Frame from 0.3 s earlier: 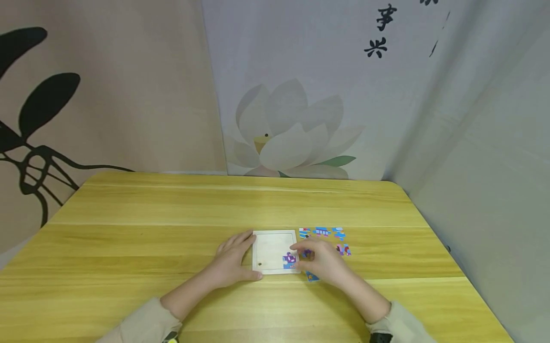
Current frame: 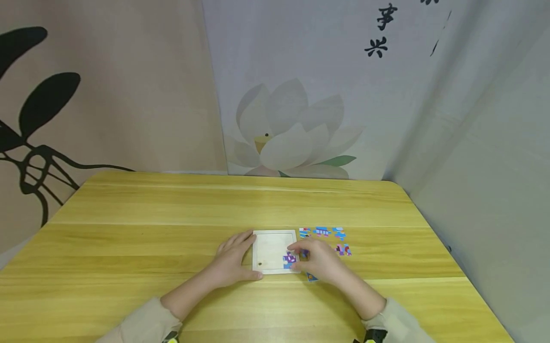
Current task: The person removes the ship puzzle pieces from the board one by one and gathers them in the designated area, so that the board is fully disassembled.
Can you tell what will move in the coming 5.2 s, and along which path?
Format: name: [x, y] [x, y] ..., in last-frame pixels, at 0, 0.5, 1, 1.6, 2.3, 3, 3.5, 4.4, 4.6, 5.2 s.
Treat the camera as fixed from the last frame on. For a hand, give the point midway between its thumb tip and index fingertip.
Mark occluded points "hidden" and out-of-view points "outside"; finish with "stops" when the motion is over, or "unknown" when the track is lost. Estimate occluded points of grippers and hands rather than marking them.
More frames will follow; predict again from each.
blue and purple corner puzzle piece: [290, 261] [290, 261] [290, 261] [290, 261] [290, 260] [289, 260] [295, 258] [326, 258] [332, 258] [343, 262]
right hand: [285, 258] [283, 260] [283, 261] [283, 260] [283, 260] [283, 257] [289, 253] [318, 252] [325, 253] [335, 255]

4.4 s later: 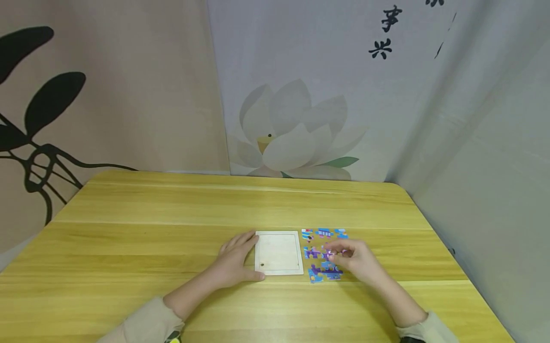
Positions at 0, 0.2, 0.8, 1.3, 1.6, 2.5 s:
blue and purple corner puzzle piece: [328, 259] [334, 259] [346, 264] [354, 268] stops
right hand: [321, 253] [328, 254] [338, 256] [346, 261] stops

